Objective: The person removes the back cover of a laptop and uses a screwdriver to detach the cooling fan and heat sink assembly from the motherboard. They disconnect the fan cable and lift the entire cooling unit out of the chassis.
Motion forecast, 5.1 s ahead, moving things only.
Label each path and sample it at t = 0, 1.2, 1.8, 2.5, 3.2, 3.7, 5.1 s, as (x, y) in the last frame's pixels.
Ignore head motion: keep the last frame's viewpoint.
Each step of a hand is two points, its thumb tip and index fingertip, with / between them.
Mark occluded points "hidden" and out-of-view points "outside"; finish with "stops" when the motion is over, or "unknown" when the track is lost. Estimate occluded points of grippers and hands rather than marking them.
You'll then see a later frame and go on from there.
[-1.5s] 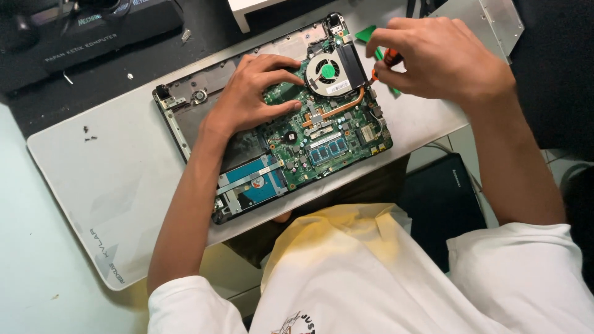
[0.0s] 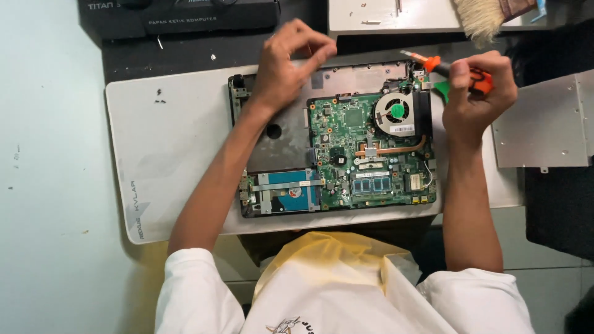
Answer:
orange and black screwdriver: (455, 72) (472, 84) (506, 88) (487, 85) (451, 94) (450, 93) (439, 98)
left hand: (336, 54)/(334, 50) (387, 123)/(389, 93) (388, 141)/(381, 90) (388, 141)/(382, 90) (382, 101)/(387, 89) (375, 122)/(376, 116) (369, 133)/(374, 129)
right hand: (457, 65)/(460, 71) (483, 63)/(489, 71) (546, 61)/(502, 78) (481, 65)/(477, 82) (425, 93)/(428, 85) (425, 89)/(430, 86) (419, 93)/(422, 91)

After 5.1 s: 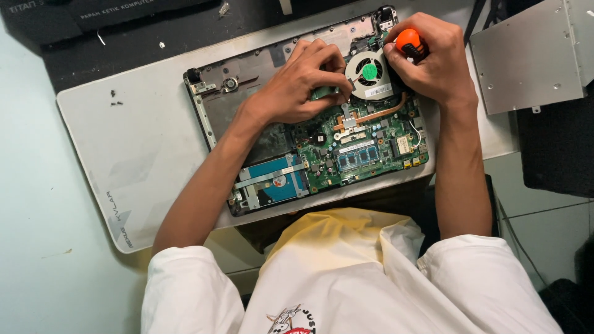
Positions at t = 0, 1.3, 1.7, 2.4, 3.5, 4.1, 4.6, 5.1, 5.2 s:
orange and black screwdriver: (410, 46) (430, 24) (429, 24) (431, 27) (418, 45) (400, 71) (403, 66) (425, 67) (445, 72)
left hand: (342, 102)/(347, 96) (343, 101)/(346, 95) (347, 96)/(346, 89) (337, 73)/(343, 57) (341, 74)/(347, 54) (337, 92)/(340, 65) (340, 72)/(337, 66) stops
right hand: (387, 46)/(391, 42) (413, 34)/(410, 15) (413, 34)/(410, 16) (410, 35)/(410, 16) (397, 47)/(401, 32) (369, 115)/(375, 52) (366, 102)/(379, 52) (395, 84)/(403, 44) (419, 73)/(422, 47)

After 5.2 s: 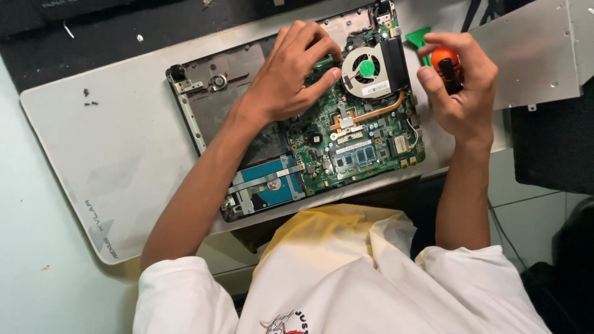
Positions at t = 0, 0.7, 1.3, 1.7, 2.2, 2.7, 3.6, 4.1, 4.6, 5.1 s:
orange and black screwdriver: (446, 70) (440, 91) (448, 62) (451, 71) (456, 83) stops
black tweezers: (471, 14) (471, 14) (471, 14) (471, 14) (471, 14) (471, 14) (473, 23) (460, 84) (448, 147) (441, 145)
left hand: (339, 72)/(334, 62) (341, 78)/(333, 68) (312, 38)/(325, 43) (313, 49)/(325, 49) (314, 47)/(328, 50) (331, 60)/(328, 49) (336, 69)/(331, 51) (335, 68)/(329, 39) (309, 62)/(277, 59) (305, 59)/(271, 68)
right hand: (421, 71)/(425, 43) (426, 96)/(444, 72) (421, 71)/(442, 42) (330, 67)/(323, 45) (465, 16)/(460, 20) (539, 36)/(520, 17) (464, 21)/(475, 23) (471, 75)/(464, 76) (439, 144)/(442, 139) (431, 142)/(436, 140)

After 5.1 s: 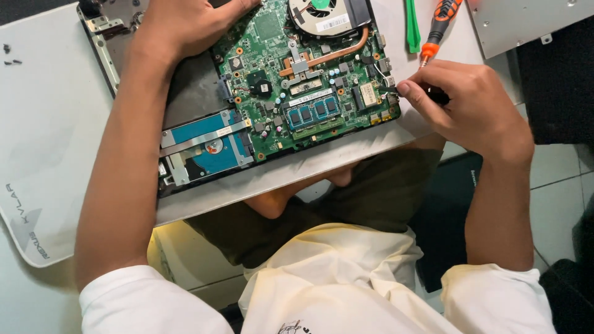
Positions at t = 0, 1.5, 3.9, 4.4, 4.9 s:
black tweezers: (415, 91) (402, 92) (418, 56) (459, 58) (421, 21)
right hand: (403, 91)/(411, 91) (402, 91)/(404, 112) (408, 44)/(421, 48) (435, 55)/(454, 64) outside

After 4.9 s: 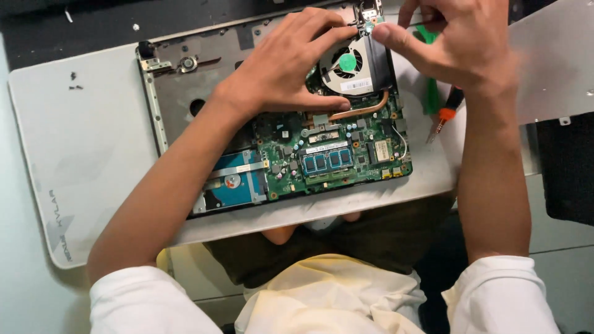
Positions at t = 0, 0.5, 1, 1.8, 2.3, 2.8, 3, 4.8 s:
orange and black screwdriver: (452, 102) (452, 102) (452, 102) (452, 102) (452, 102) (452, 102) (452, 102) (295, 97)
cooling fan with copper heat sink: (354, 69) (354, 68) (353, 67) (353, 65) (352, 63) (344, 66) (346, 66) (313, 75)
black tweezers: (446, 113) (384, 40) (380, 49) (364, 56) (363, 56) (377, 47) (384, 43) (384, 43)
left hand: (349, 106)/(354, 30) (349, 97)/(350, 40) (347, 99)/(343, 41) (348, 95)/(340, 52) (351, 92)/(341, 49) (343, 91)/(340, 52) (344, 93)/(335, 46) unknown
right hand: (378, 40)/(411, 27) (378, 104)/(374, 35) (376, 100)/(373, 30) (382, 96)/(375, 29) (379, 93)/(377, 27) (454, 8)/(462, 28) (447, 39)/(454, 23) (302, 93)/(317, 61)

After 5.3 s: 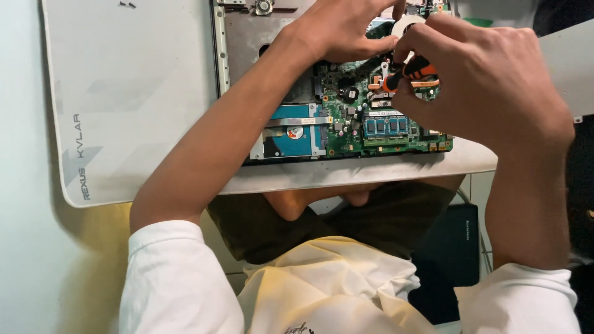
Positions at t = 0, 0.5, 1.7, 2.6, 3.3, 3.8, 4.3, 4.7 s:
orange and black screwdriver: (408, 72) (417, 62) (534, 37) (496, 65) stops
cooling fan with copper heat sink: (410, 32) (410, 32) (433, 35) (446, 8) outside outside outside outside
black and white antenna wires: (455, 113) (455, 113) (455, 113) (455, 113) hidden hidden outside outside
left hand: (394, 43)/(390, 18) (396, 43)/(393, 17) (413, 80)/outside (427, 41)/outside outside outside outside outside
right hand: (401, 76)/(406, 54) (398, 58)/(402, 46) (523, 29)/(536, 33) (490, 6)/outside outside outside outside outside

